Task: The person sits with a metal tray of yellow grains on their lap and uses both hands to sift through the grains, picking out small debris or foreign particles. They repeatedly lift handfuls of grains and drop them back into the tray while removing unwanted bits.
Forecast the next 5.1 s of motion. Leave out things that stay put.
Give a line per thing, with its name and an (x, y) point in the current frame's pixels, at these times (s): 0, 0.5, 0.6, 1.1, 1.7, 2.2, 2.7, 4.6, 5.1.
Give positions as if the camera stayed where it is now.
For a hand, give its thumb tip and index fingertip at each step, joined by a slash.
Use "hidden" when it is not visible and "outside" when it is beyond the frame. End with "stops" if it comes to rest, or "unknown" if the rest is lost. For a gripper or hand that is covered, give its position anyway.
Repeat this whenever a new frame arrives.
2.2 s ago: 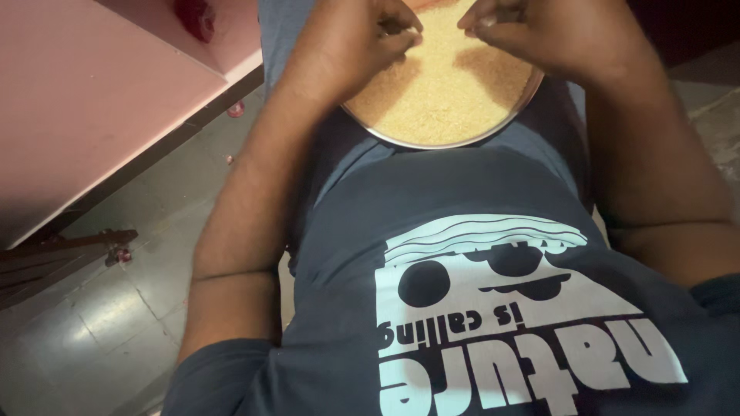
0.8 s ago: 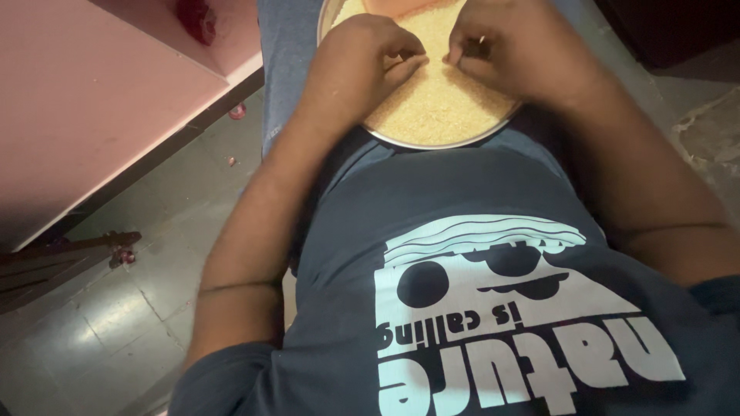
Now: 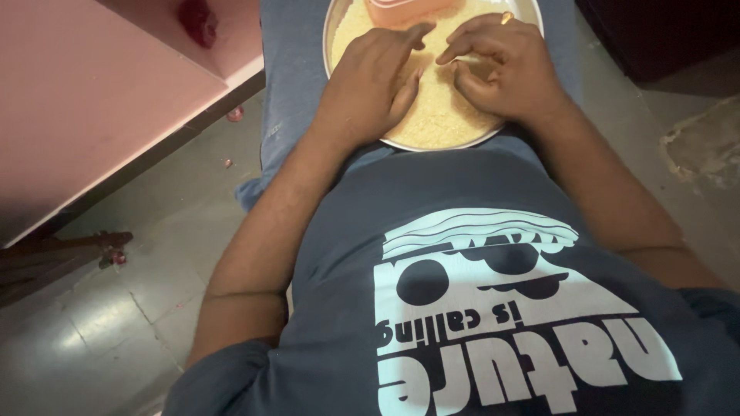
left hand: (418, 77)/(425, 31) (424, 66)/(401, 28) (413, 60)/(391, 30) (399, 66)/(381, 52) (423, 68)/(414, 69) (429, 127)/(416, 72) (432, 110)/(415, 74) outside (376, 11)/(396, 21)
right hand: (459, 71)/(450, 60) (491, 28)/(491, 19) (499, 16)/(499, 6) (478, 32)/(463, 21) (442, 114)/(443, 57) (442, 114)/(434, 75) (443, 94)/(435, 65) unknown

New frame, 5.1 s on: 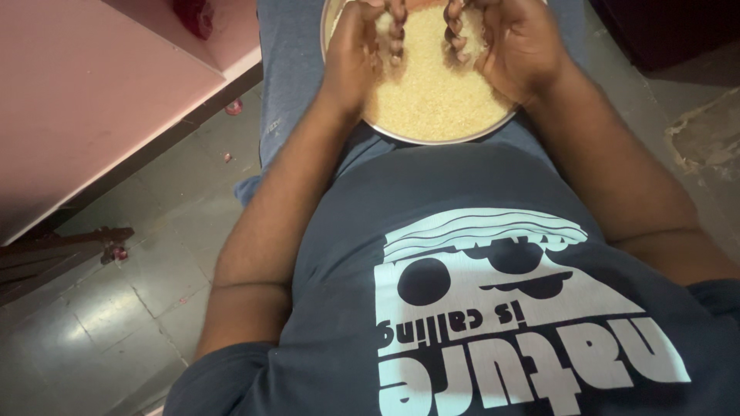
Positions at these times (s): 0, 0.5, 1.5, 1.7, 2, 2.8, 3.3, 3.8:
left hand: (374, 4)/(395, 14) (402, 15)/(435, 16) outside/(406, 0) outside/(405, 5) outside/(419, 4) (419, 23)/(429, 13) (399, 60)/(432, 13) (438, 104)/(432, 26)

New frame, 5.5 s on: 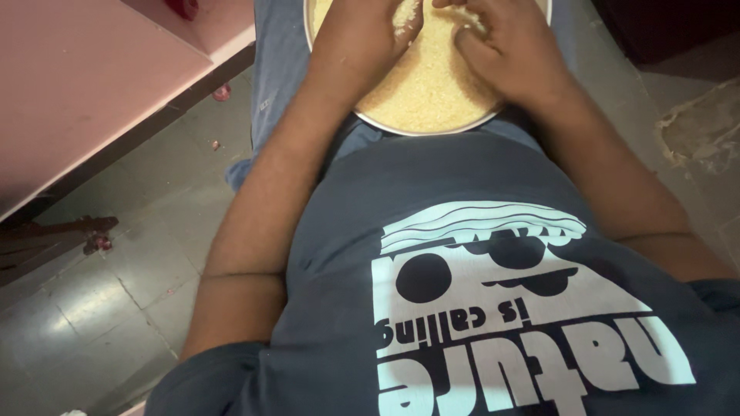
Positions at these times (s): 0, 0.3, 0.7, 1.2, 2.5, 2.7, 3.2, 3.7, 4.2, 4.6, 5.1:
yellow grains: (432, 62) (427, 67) (425, 76) (445, 65) (436, 68) (437, 68) (439, 70) (437, 67) (433, 62) (434, 64) (433, 58)
left hand: (420, 14)/outside (419, 13)/outside (424, 15)/outside (432, 60)/(417, 9) unknown
right hand: (466, 34)/(450, 8) (433, 59)/(442, 8) (432, 69)/(424, 36) (450, 96)/(460, 14) (471, 15)/(486, 3) unknown

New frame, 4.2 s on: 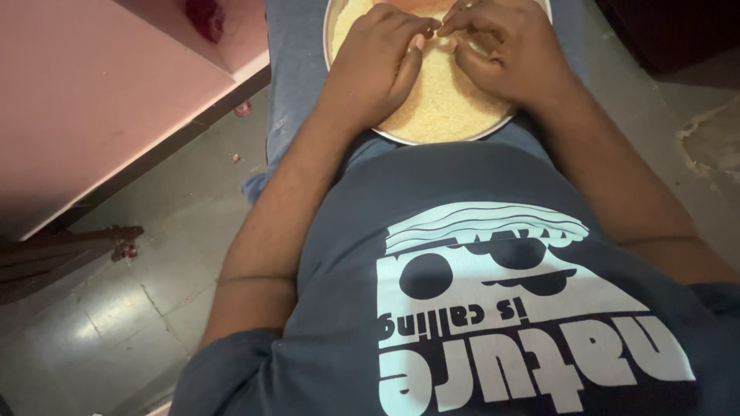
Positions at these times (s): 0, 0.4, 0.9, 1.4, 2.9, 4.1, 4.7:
left hand: (420, 46)/(429, 27) (429, 54)/(429, 24) (442, 87)/(400, 51) (421, 44)/(429, 20) (413, 51)/(410, 43) (418, 40)/outside (413, 68)/outside
right hand: (462, 47)/(454, 32) (464, 47)/(456, 37) (468, 45)/(461, 40) (443, 68)/(450, 36) (439, 57)/(446, 20) (471, 52)/(457, 45) (461, 60)/(454, 46)

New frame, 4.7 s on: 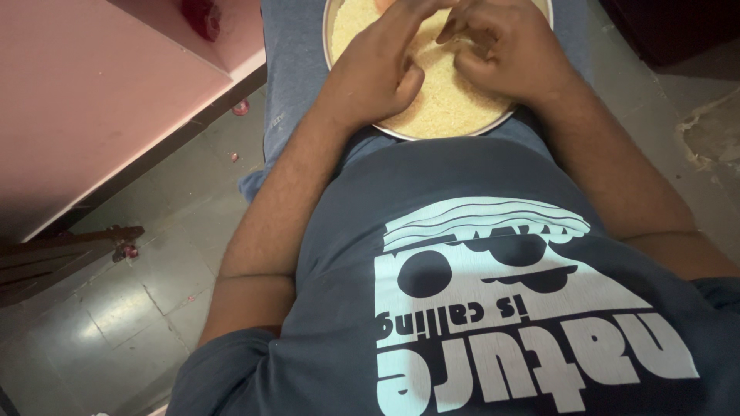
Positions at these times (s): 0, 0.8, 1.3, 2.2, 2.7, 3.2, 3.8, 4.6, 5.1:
yellow grains: (439, 72) (440, 72) (439, 75) (426, 72) (426, 72) (431, 84) (449, 86) (443, 60) (442, 67)
left hand: (412, 64)/outside (432, 86)/(430, 32) (428, 53)/(422, 45) unknown
right hand: (461, 55)/(454, 41) (453, 57)/(443, 40) (452, 59)/(454, 41) (461, 56)/(453, 47) (459, 55)/(452, 44) (444, 62)/(451, 48) (450, 61)/(453, 47) (444, 87)/(445, 30) (451, 77)/(443, 48)

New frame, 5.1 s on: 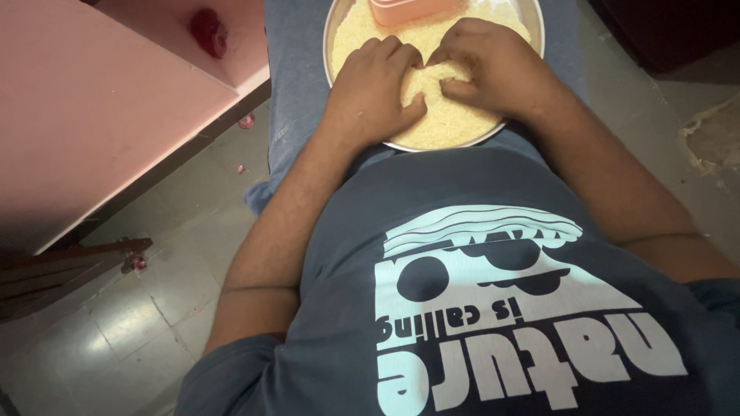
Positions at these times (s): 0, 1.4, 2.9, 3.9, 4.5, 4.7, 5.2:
left hand: (420, 98)/(414, 63) (424, 78)/(419, 67) (418, 96)/(410, 70) (416, 95)/(409, 37) (409, 72)/(416, 54) (409, 67)/(417, 46) (420, 91)/(415, 56)
right hand: (444, 88)/(435, 60) (443, 68)/(445, 55) (436, 92)/(433, 58) (430, 99)/(427, 37) (450, 58)/(436, 44) (458, 53)/(439, 30) (438, 85)/(438, 49)

